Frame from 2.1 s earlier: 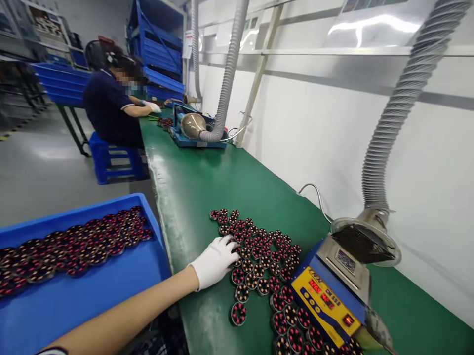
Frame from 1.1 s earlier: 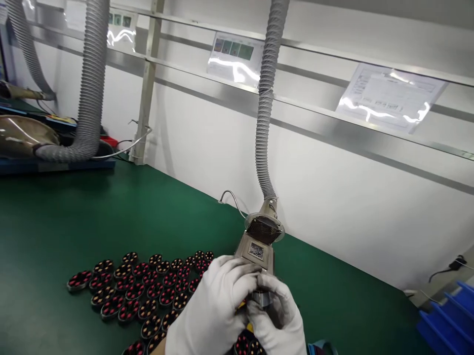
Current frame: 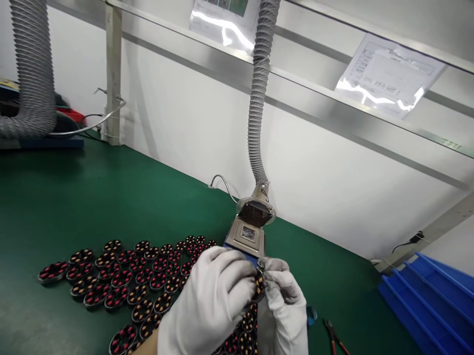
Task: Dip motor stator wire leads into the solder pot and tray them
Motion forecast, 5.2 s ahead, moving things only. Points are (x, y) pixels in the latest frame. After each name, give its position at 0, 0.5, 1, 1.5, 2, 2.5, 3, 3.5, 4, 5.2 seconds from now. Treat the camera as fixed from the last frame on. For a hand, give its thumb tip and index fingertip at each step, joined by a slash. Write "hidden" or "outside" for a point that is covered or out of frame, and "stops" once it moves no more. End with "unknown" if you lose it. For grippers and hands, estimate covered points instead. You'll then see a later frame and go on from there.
round motor stator with copper-orange windings: (256, 285) (249, 286) (249, 273) (248, 274) (247, 275) (247, 280) (248, 273) (255, 274) (249, 277) (251, 282)
left hand: (250, 280)/(256, 290) (249, 279)/(248, 281) (248, 274)/(258, 273) (249, 271)/(259, 274) (236, 261)/(244, 266) (258, 288)/(270, 270) (253, 276)/(253, 271) (248, 296)/(263, 258) (238, 265)/(236, 254) (238, 279)/(250, 280)
right hand: (274, 281)/(277, 281) (277, 278)/(277, 270) (255, 276)/(252, 255) (256, 272)/(250, 258) (258, 271)/(249, 260) (258, 270)/(252, 265) (254, 275)/(249, 258) (267, 268)/(252, 259) (264, 275)/(251, 264) (264, 284)/(256, 260)

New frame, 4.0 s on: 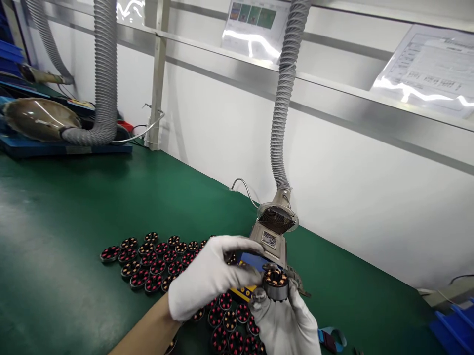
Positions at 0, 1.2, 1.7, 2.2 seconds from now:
left hand: (267, 269)/(265, 258) (266, 283)/(280, 286) (281, 274)/(282, 258) (280, 269)/(272, 259)
right hand: (293, 284)/(277, 270) (294, 293)/(282, 266) (265, 286)/(272, 289) (272, 301)/(289, 297)

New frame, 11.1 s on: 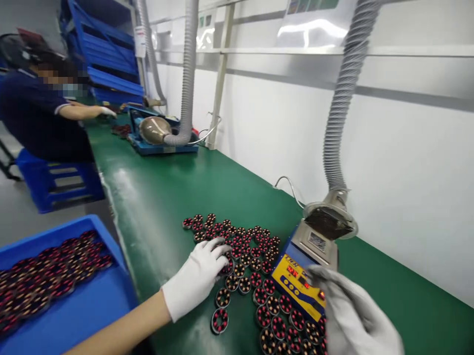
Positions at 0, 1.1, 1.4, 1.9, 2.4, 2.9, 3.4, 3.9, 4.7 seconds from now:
round motor stator with red windings: (225, 265) (351, 283) (332, 273) (321, 267) (337, 270) (322, 270) (328, 268) (323, 271) (313, 268)
left hand: (216, 267)/(226, 267) (328, 270)/(356, 279) (317, 264)/(346, 264) (310, 235)/(313, 246) (310, 244)/(317, 240) (313, 233)/(310, 244) (314, 240)/(312, 232) (312, 229)/(310, 223) (326, 247)/(322, 240)
right hand: (326, 291)/(321, 277) (424, 315)/(409, 305) (335, 276)/(335, 257) (333, 276)/(321, 255) (358, 274)/(331, 256) (344, 274)/(315, 261) (319, 270)/(340, 262) (309, 273)/(340, 276) (309, 277)/(329, 274)

